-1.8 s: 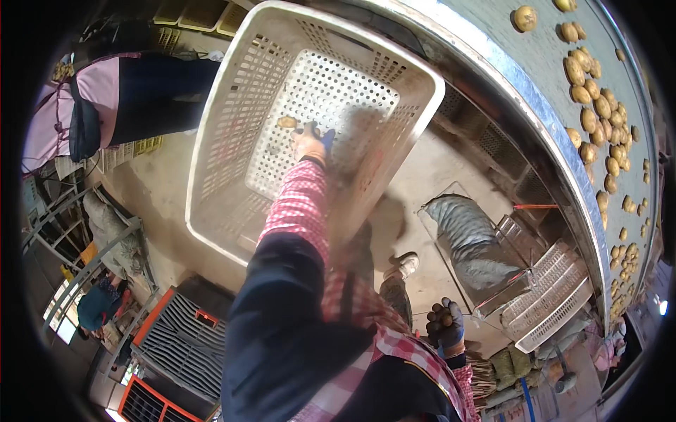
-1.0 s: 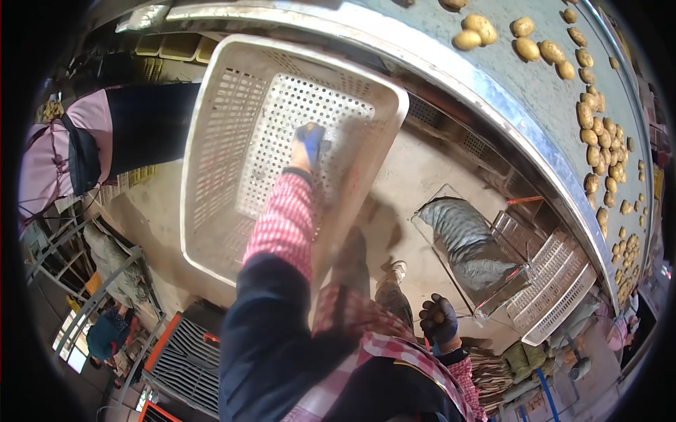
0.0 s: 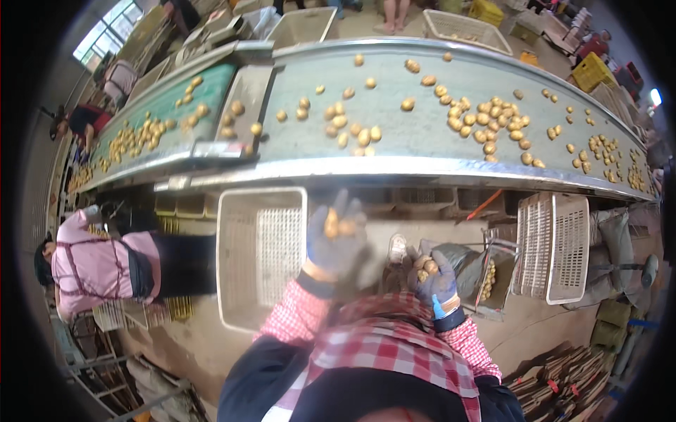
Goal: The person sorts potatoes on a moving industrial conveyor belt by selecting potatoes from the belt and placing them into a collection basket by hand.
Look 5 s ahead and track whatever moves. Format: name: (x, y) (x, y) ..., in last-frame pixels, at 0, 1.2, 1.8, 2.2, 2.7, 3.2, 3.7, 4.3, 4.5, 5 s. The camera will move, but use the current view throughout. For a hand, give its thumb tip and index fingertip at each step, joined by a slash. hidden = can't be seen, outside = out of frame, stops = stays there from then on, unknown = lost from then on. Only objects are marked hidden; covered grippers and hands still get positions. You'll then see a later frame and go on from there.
knobby yellow potato: (332, 224) (301, 113) hidden hidden hidden hidden hidden hidden hidden hidden
small brown potato: (346, 227) (315, 104) (314, 96) (313, 91) (312, 84) (304, 79) (308, 78) (316, 83) (325, 86) (313, 77)
handful of small dark potatoes: (427, 268) outside hidden hidden hidden hidden hidden hidden hidden hidden
left hand: (320, 210)/(340, 193) (292, 95)/(306, 89) (334, 84)/(334, 79) (317, 111)/(315, 87) (255, 112)/(264, 98) (271, 113)/(275, 104) (276, 123)/(277, 105) (268, 118)/(267, 104) (266, 114)/(268, 102) (250, 92)/(267, 88)
right hand: (433, 253)/(421, 243) outside (330, 108)/(328, 96) (325, 101)/(325, 99) (312, 98)/(309, 86) (301, 93)/(300, 80) (306, 90)/(307, 73) (316, 87)/(316, 81) (322, 98)/(322, 86) (312, 81)/(315, 73)

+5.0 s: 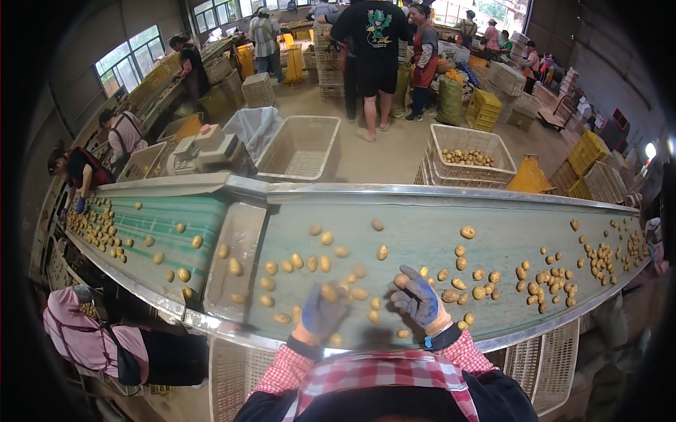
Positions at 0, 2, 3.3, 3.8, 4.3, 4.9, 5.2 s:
small brown potato: (401, 281) (410, 320) hidden hidden hidden hidden hidden
handful of small potatoes: hidden hidden hidden (417, 320) (375, 315) (307, 313) (344, 321)
left hand: (314, 284)/(337, 281) (316, 273)/(312, 258) (269, 273)/(271, 268) (242, 285)/(245, 280) (241, 300)/(243, 295) (287, 321)/(289, 303) (271, 299)/(273, 286)
right hand: (405, 291)/(401, 270) (410, 324)/(411, 313) (456, 284)/(457, 276) (407, 319)/(414, 318) (366, 315)/(372, 313) (306, 309)/(299, 301) (347, 307)/(340, 305)

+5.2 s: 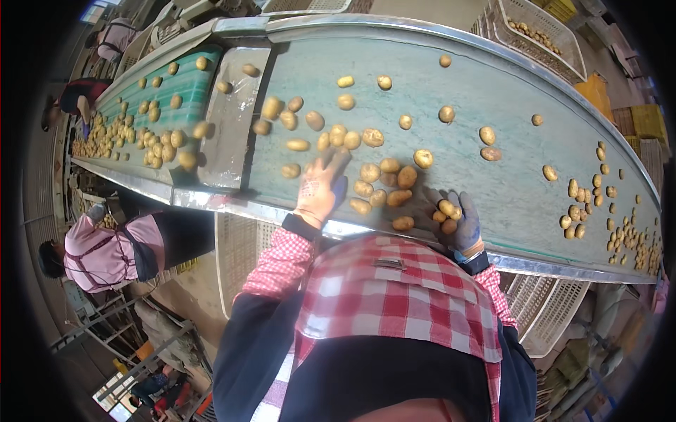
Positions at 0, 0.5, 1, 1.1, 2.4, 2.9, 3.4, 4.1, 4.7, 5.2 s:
handful of small potatoes: (447, 215) (468, 168) hidden hidden (539, 192) (605, 210) (597, 265) hidden hidden hidden
left hand: (341, 176)/(345, 155) (400, 70)/(399, 53) (327, 99)/(318, 76) (310, 118)/(299, 95) (303, 128)/(297, 112) (478, 145)/(475, 124) (522, 193)/(518, 173) (475, 196)/(487, 169) (413, 211)/(420, 185) (386, 185)/(387, 165)
right hand: (455, 197)/(442, 191) (475, 153)/(460, 154) (404, 48)/(397, 40) (382, 58)/(375, 49) (567, 186)/(552, 164) (608, 214)/(610, 194) (601, 263)/(597, 258) (591, 230)/(600, 231) (557, 212)/(560, 201) (434, 224)/(419, 211)

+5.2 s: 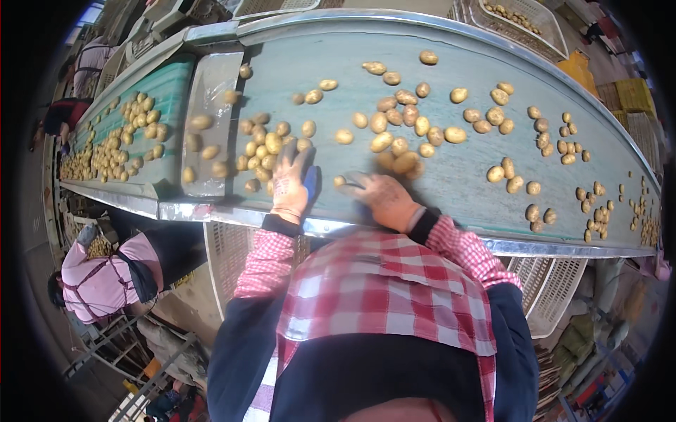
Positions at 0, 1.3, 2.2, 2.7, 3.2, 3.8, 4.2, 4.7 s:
handful of small potatoes: hidden hidden hidden (406, 174) (416, 166) (400, 202) (452, 230) hidden
left hand: (311, 168)/(309, 149) (300, 133)/(295, 119) (329, 186)/(335, 177) (362, 116)/(361, 100) (420, 144)/(429, 120) (391, 83)/(402, 74) outside (283, 140)/(283, 123)
right hand: (364, 201)/(346, 190) (410, 76)/(409, 76) (376, 101)/(377, 102) (423, 154)/(397, 153) (426, 144)/(407, 152) (410, 189)/(399, 179) (469, 234)/(463, 225) (513, 288)/(519, 277)

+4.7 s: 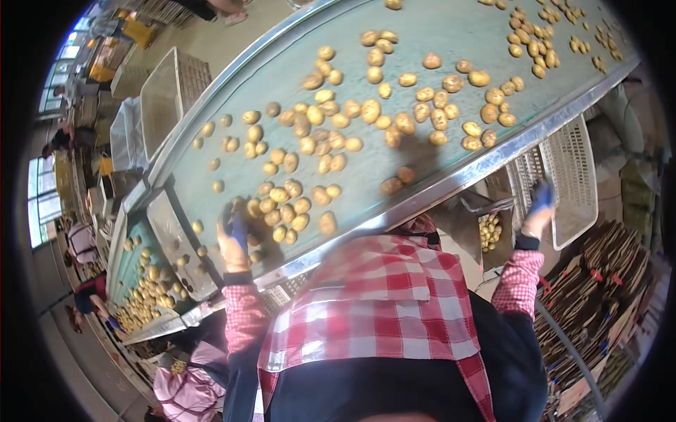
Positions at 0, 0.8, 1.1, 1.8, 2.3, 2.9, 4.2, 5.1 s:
handful of small potatoes: hidden hidden (443, 118) (407, 154) (378, 184) (421, 174) (336, 185) hidden
left hand: (239, 207)/(232, 195) (289, 224)/(284, 215) (348, 189)/(338, 170) (382, 213)/(377, 201) (380, 198)/(356, 172) (317, 211)/(299, 197) (335, 185)/(327, 160) (273, 201)/(270, 187)
right hand: (549, 198)/(547, 182) (440, 114)/(436, 98) (443, 120)/(437, 106) (316, 145)/(309, 139) (369, 180)/(351, 176) (434, 149)/(405, 154) (339, 181)/(330, 169) (498, 131)/(501, 113)

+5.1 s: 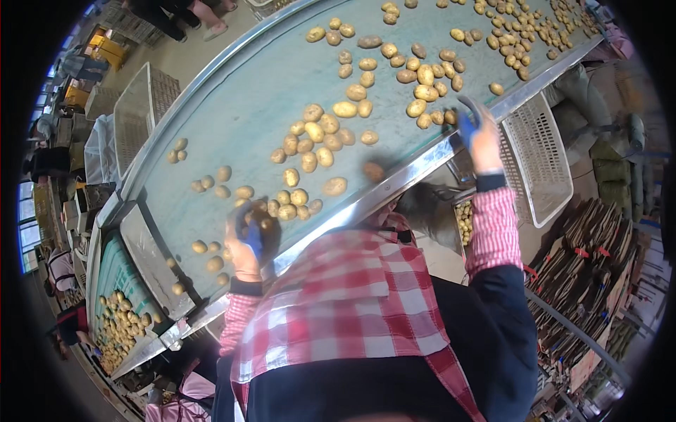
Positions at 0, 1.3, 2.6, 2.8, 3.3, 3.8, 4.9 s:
few yellow potatoes: hidden hidden (105, 148) (76, 169) hidden hidden hidden
left hand: (251, 220)/(245, 205) (366, 196)/(367, 178) (91, 173)/(98, 158) (100, 141)/(114, 123) (344, 222)/(334, 198) (245, 268)/(229, 257) (273, 246)/(263, 235)
right hand: (468, 116)/(469, 100) (424, 131)/(416, 113) (465, 127)/(449, 114) (497, 107)/(496, 97) (393, 209)/(382, 187) (408, 106)/(399, 89) (444, 146)/(440, 132)

